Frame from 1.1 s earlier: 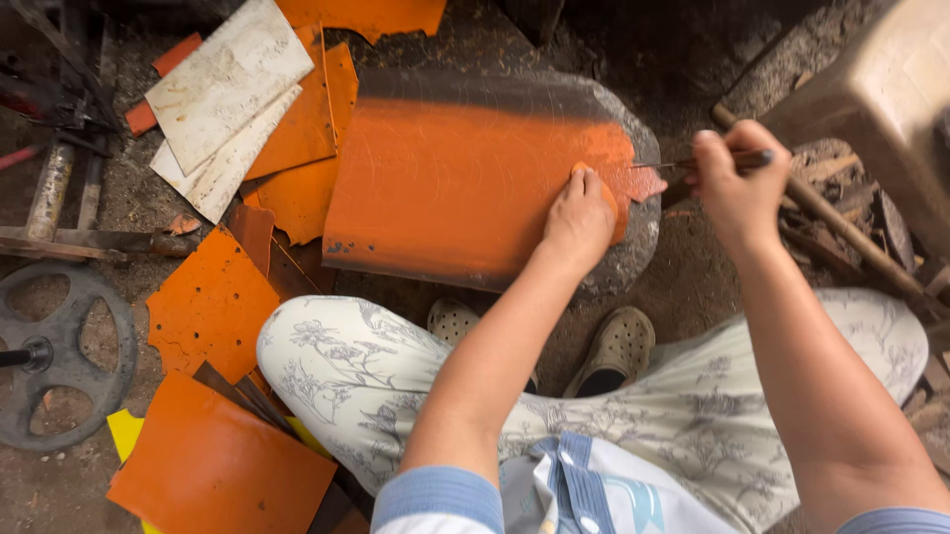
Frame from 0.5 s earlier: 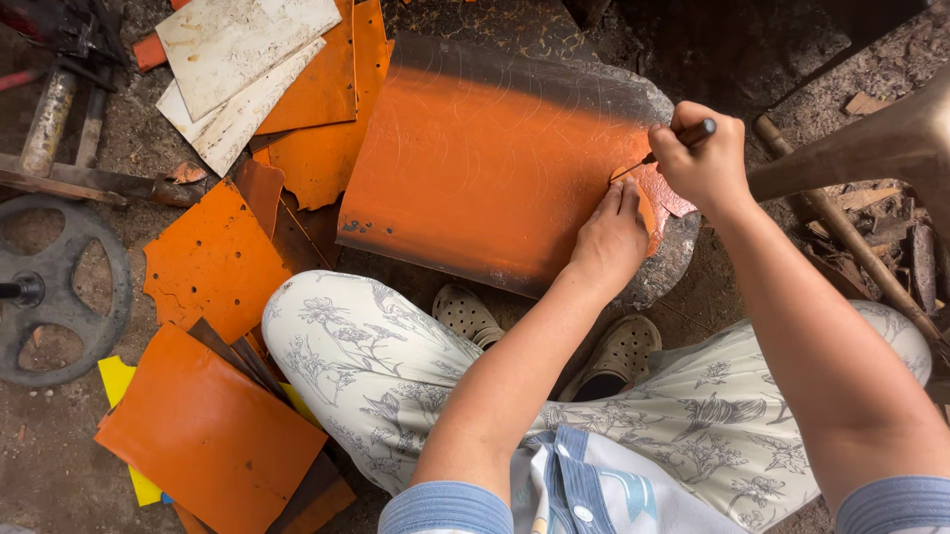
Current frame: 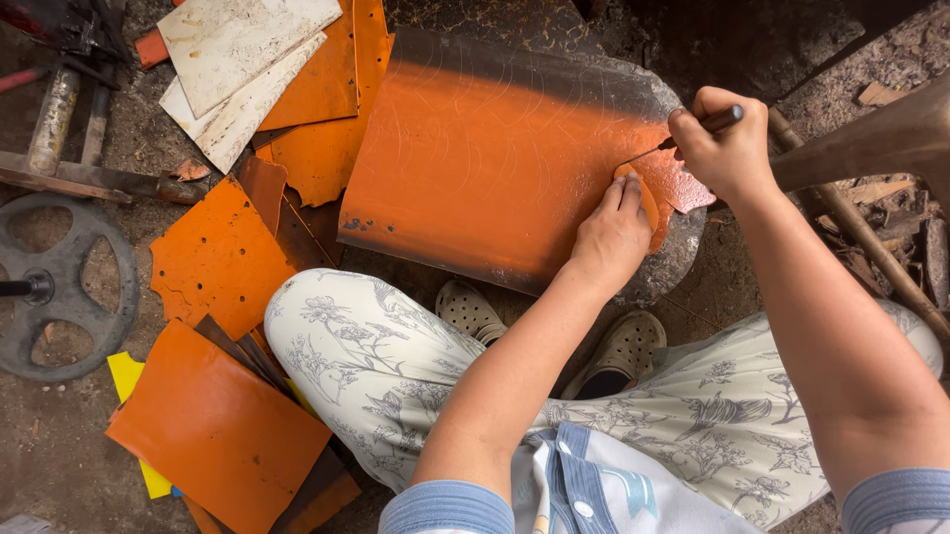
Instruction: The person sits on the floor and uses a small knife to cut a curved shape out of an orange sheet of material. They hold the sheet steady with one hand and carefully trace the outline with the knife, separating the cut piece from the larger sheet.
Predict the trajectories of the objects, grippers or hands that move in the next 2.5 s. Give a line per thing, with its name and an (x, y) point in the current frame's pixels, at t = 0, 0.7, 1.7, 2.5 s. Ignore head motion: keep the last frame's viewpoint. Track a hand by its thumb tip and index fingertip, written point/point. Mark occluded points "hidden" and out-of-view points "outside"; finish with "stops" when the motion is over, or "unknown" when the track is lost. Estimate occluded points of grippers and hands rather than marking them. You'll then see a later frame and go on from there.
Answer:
small knife with dark handle: (683, 136) (712, 173) (660, 248) (673, 233)
left hand: (633, 224)/(629, 202) (626, 219)/(629, 197) (636, 181)/(650, 166) (655, 169)/(661, 161)
right hand: (676, 111)/(695, 139) (707, 149)/(715, 173) (641, 218)/(664, 246) (658, 212)/(675, 232)

